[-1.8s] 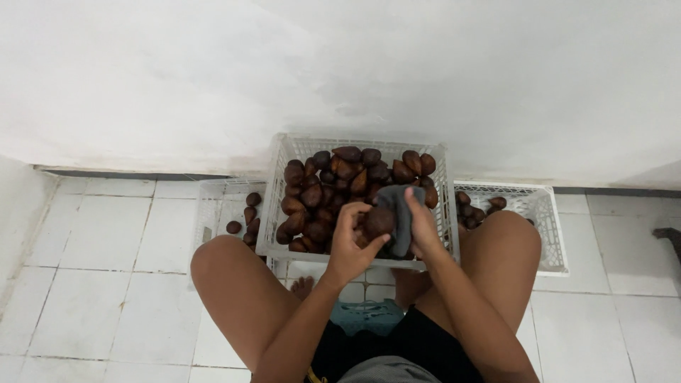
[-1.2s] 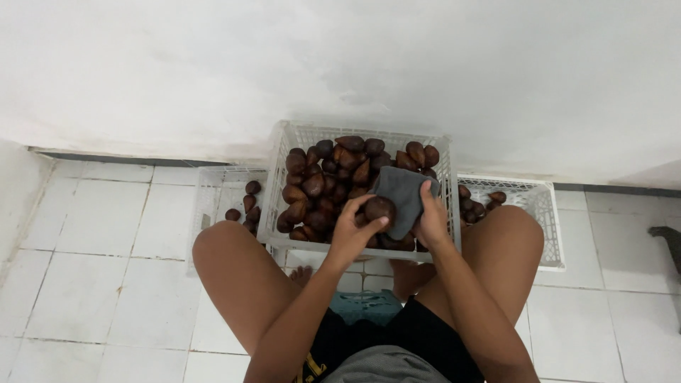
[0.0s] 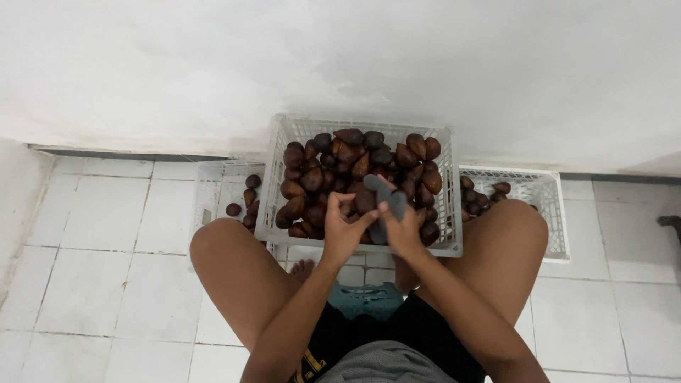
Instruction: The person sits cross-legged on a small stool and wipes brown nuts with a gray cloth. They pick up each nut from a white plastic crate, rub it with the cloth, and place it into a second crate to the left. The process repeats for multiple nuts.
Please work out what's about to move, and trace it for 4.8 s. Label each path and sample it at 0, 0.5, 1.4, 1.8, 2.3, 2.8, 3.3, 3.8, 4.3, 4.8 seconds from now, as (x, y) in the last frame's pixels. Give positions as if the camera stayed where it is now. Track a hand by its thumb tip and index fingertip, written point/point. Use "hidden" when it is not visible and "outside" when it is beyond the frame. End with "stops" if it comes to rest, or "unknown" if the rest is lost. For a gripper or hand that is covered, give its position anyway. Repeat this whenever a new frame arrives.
gray cloth: (386, 202) (386, 200) (388, 201) (389, 202) (392, 197) (401, 194) (400, 198) (384, 204) stops
brown teardrop-shaped nut: (365, 200) (367, 196) (367, 199) (369, 199) (371, 196) (377, 201) (378, 204) (369, 201) (366, 199) (361, 196)
left hand: (379, 211)/(356, 200) (378, 205)/(361, 181) (366, 202)/(366, 184) (370, 201)/(371, 184) (363, 196)/(369, 185) (364, 200)/(372, 184) (374, 211)/(372, 187) (367, 205)/(367, 186) (368, 204)/(368, 183) (361, 200)/(358, 179)
right hand: (380, 192)/(373, 195) (383, 194)/(375, 179) (383, 214)/(384, 175) (382, 222)/(388, 179) (384, 218)/(394, 174) (402, 184)/(386, 181) (403, 192)/(390, 189) (372, 217)/(380, 183) (373, 210)/(380, 188) (377, 212)/(374, 194)

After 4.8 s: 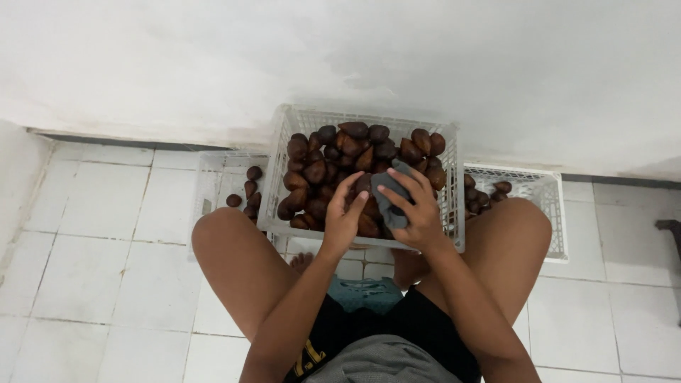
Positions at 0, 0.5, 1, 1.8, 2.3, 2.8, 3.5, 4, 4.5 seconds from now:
gray cloth: (392, 196) (393, 195) (385, 199) (420, 194) (412, 188) (402, 198) (410, 192) (394, 201) (415, 190)
brown teardrop-shaped nut: (365, 188) (367, 188) (368, 192) (380, 195) (385, 195) (385, 198) (385, 198) (379, 198) (376, 190)
left hand: (365, 192)/(362, 172) (367, 195)/(363, 173) (377, 202)/(365, 184) (384, 203)/(378, 180) (380, 200)/(379, 184) (391, 210)/(385, 186) (376, 197)/(380, 184) (382, 203)/(380, 184) (368, 193)/(372, 177)
right hand: (381, 204)/(379, 186) (384, 204)/(380, 181) (383, 221)/(379, 174) (429, 204)/(420, 168) (419, 174)/(409, 160) (398, 210)/(398, 168) (415, 189)/(400, 165) (388, 211)/(390, 172) (431, 189)/(417, 162)

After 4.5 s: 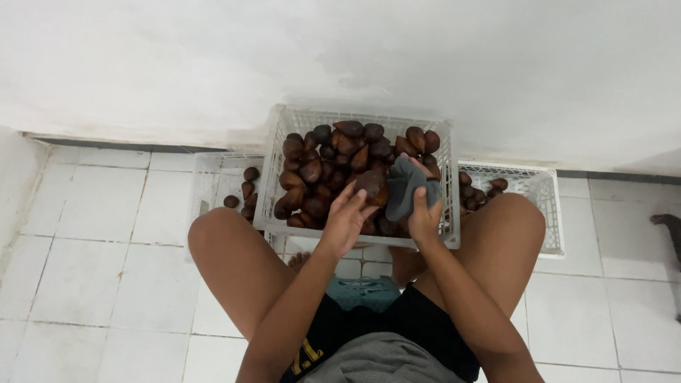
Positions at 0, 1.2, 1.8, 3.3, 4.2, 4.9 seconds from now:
gray cloth: (409, 187) (407, 191) (403, 192) (395, 204) (409, 190) (409, 197)
brown teardrop-shaped nut: (371, 188) (376, 195) (374, 195) (380, 205) (390, 215) (388, 218)
left hand: (364, 191)/(367, 175) (378, 204)/(372, 178) (376, 200)/(370, 178) (386, 222)/(373, 193) (404, 235)/(386, 201) (385, 210)/(385, 219)
right hand: (424, 186)/(411, 159) (421, 172)/(406, 189) (414, 169)/(401, 189) (398, 170)/(393, 186) (422, 169)/(409, 193) (400, 188)/(404, 200)

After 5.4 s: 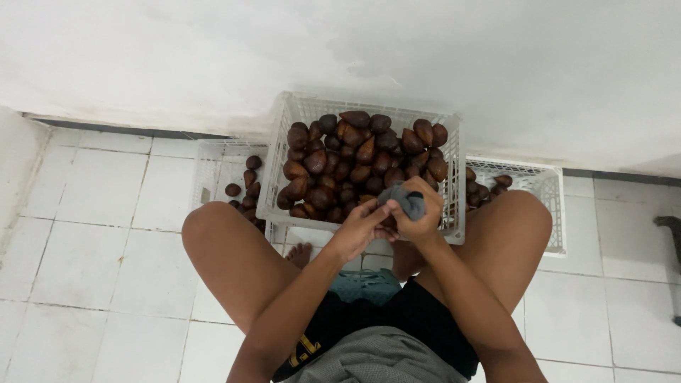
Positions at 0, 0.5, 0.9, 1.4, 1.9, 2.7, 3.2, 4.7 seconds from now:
gray cloth: (403, 200) (397, 204) (349, 210) (260, 259) (250, 240) (225, 215) (202, 192) (377, 214)
brown teardrop-shaped nut: (388, 217) (366, 197) (320, 204) (234, 254) (237, 232) hidden hidden hidden
left hand: (391, 206)/(394, 211) (373, 212)/(359, 174) (322, 217)/(308, 183) (148, 195)/(159, 196) (173, 183)/(165, 172) (190, 168)/(177, 158) (200, 144)/(202, 152) (369, 201)/(368, 197)
right hand: (386, 199)/(395, 199) (364, 200)/(378, 189) (316, 206)/(325, 201) (232, 253)/(248, 237) (228, 227)/(258, 229) (199, 196)/(219, 202) (199, 177)/(203, 166) (378, 216)/(370, 199)

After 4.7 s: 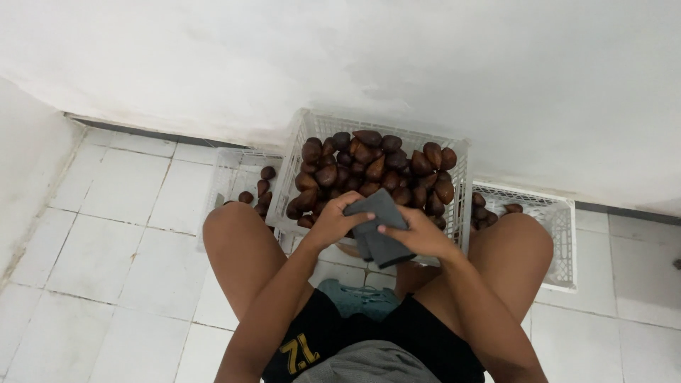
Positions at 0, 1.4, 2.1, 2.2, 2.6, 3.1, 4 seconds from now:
gray cloth: (380, 227) (463, 160) (378, 184) (384, 187) (415, 186) (409, 179) (401, 192)
brown teardrop-shaped nut: (327, 176) (327, 174) (356, 185) (361, 186) (383, 194) (390, 203) (393, 222)
left hand: (372, 213)/(372, 209) (337, 184)/(325, 171) (371, 194)/(377, 175) (382, 207)/(383, 187) (370, 196)/(379, 185) (382, 204)/(385, 190) (395, 220)/(398, 214)
right hand: (380, 228)/(374, 211) (467, 150)/(472, 148) (370, 205)/(374, 173) (380, 195)/(381, 176) (433, 173)/(429, 165) (411, 179)/(411, 169) (408, 179)/(407, 206)

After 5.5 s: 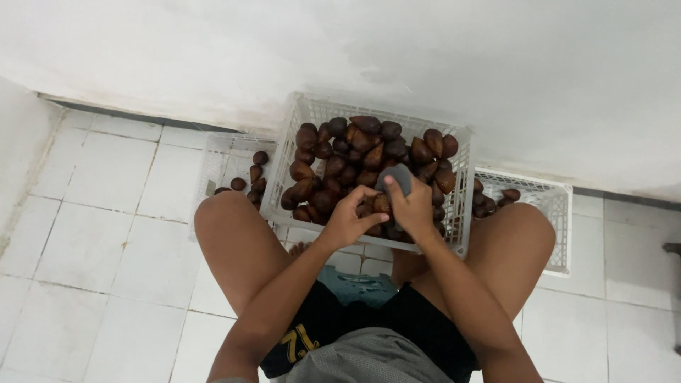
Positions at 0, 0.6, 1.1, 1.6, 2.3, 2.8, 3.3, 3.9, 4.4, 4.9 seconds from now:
gray cloth: (395, 179) (399, 193) (406, 188) (406, 184) (403, 185) (393, 190) (404, 189) (395, 185) (396, 195) (393, 185)
brown teardrop-shaped nut: (380, 204) (385, 198) (380, 193) (390, 196) (384, 190) (372, 193) (389, 200) (373, 193) (387, 203) (374, 193)
left hand: (385, 216)/(382, 196) (389, 208)/(382, 186) (379, 194)/(376, 187) (389, 208)/(380, 188) (384, 200)/(374, 182) (379, 199)/(367, 186) (390, 213)/(380, 194) (383, 204)/(368, 189) (390, 214)/(386, 200) (385, 203)/(375, 181)
right hand: (386, 175)/(389, 188) (410, 166)/(391, 185) (398, 208)/(406, 166) (423, 158)/(403, 171) (422, 160)/(400, 171) (397, 196)/(388, 169) (423, 164)/(402, 174) (382, 187)/(387, 186) (407, 172)/(395, 180) (389, 188)/(389, 167)

